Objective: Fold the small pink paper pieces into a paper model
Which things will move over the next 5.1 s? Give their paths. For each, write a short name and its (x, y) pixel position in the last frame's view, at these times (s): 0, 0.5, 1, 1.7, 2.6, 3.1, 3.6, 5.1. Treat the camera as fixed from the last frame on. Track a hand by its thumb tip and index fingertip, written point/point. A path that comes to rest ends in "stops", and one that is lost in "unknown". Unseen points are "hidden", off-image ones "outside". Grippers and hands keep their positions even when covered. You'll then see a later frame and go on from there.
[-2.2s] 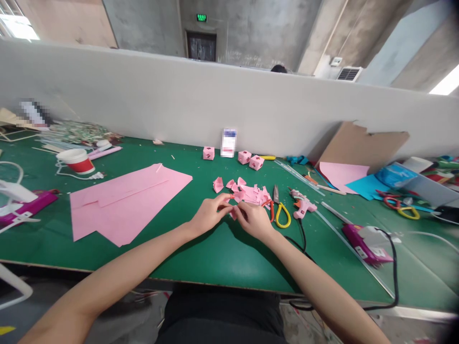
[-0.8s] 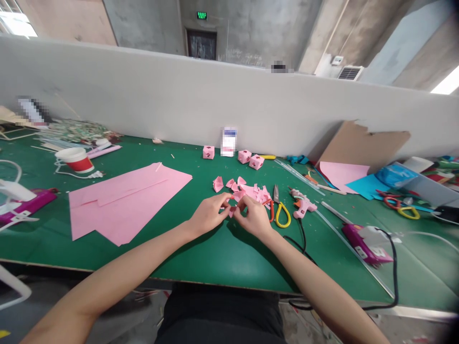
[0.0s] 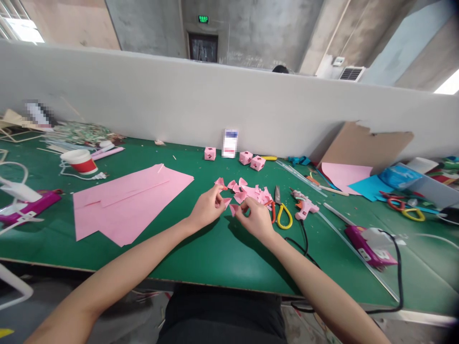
folded pink paper piece: (227, 203) (230, 207) (231, 207) (231, 211) (230, 211) (224, 205) (230, 209) (233, 207)
left hand: (226, 202)/(227, 191) (232, 206)/(234, 195) (231, 207)/(235, 196) (232, 210)/(236, 198) (231, 209)/(234, 194) (224, 198)/(223, 186) (234, 207)/(234, 196) (232, 207)/(236, 195)

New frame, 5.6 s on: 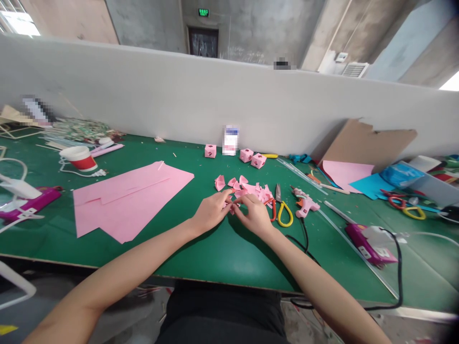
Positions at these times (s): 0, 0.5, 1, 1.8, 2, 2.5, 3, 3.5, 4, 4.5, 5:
folded pink paper piece: (232, 206) (233, 206) (226, 201) (232, 206) (231, 206) (231, 206) (225, 201) (229, 201) (230, 202) (225, 191) (223, 185)
left hand: (231, 204)/(234, 192) (233, 203)/(236, 193) (229, 195)/(225, 183) (233, 204)/(234, 194) (233, 205)/(234, 196) (231, 202)/(231, 193) (221, 196)/(223, 184) (226, 197)/(227, 189) (228, 199)/(228, 189) (221, 188)/(219, 179) (219, 184)/(214, 176)
right hand: (236, 206)/(236, 205) (236, 204)/(238, 210) (240, 202)/(243, 208) (236, 205)/(236, 209) (236, 206)/(237, 210) (238, 205)/(239, 207) (254, 193)/(252, 194) (259, 191)/(257, 193) (257, 195)/(255, 192) (251, 198)/(247, 195) (237, 199)/(234, 194)

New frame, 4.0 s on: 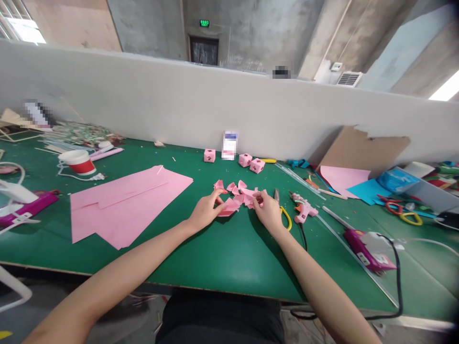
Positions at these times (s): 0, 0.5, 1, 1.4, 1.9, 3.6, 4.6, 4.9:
folded pink paper piece: (229, 207) (223, 196) (222, 190) (233, 206) (224, 204) (226, 207) (232, 207) (230, 208)
pink paper triangle: hidden hidden hidden (235, 222) (228, 229) stops
left hand: (227, 204)/(227, 194) (219, 193)/(218, 184) (218, 189)/(214, 180) (235, 215)/(235, 203) (228, 205)/(231, 200) (226, 210)/(233, 205) (232, 208)/(226, 192) (228, 202)/(220, 187)
right hand: (255, 200)/(253, 197) (249, 203)/(246, 200) (236, 204)/(233, 199) (240, 210)/(238, 205) (249, 203)/(250, 203) (244, 334)/(234, 330) (234, 208)/(236, 207) (230, 212)/(233, 202)

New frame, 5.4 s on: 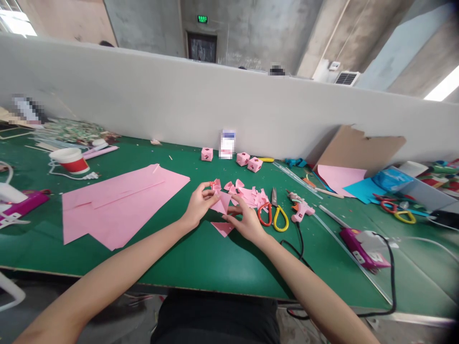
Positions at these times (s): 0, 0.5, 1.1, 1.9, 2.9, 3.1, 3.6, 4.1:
left hand: (221, 194)/(215, 185) (225, 198)/(220, 188) (228, 202)/(223, 192) (230, 208)/(224, 193) (232, 212)/(229, 196) stops
right hand: (224, 218)/(228, 194) (225, 215)/(224, 206) (229, 209)/(228, 209) (230, 207)/(232, 201) (230, 207)/(230, 207) stops

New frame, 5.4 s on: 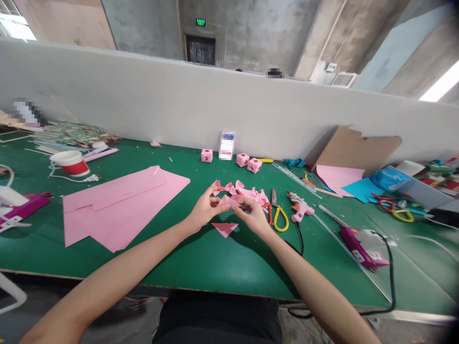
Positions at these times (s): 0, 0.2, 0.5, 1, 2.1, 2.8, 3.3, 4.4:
left hand: (232, 206)/(223, 190) (232, 206)/(223, 189) (232, 206)/(224, 189) (231, 208)/(225, 193) (229, 206)/(223, 193) (227, 199)/(220, 191) stops

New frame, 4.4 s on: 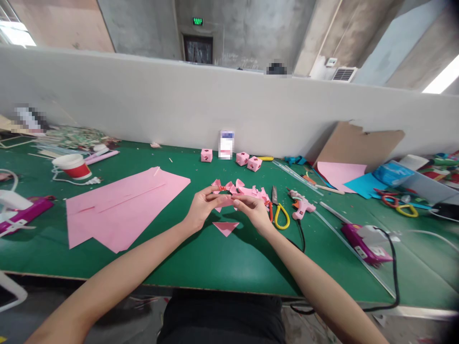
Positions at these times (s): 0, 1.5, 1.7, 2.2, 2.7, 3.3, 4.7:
right hand: (233, 203)/(231, 199) (228, 208)/(228, 212) (227, 208)/(225, 211) (228, 207)/(227, 211) (225, 209)/(224, 215) (223, 212)/(222, 218) (221, 214)/(221, 219)

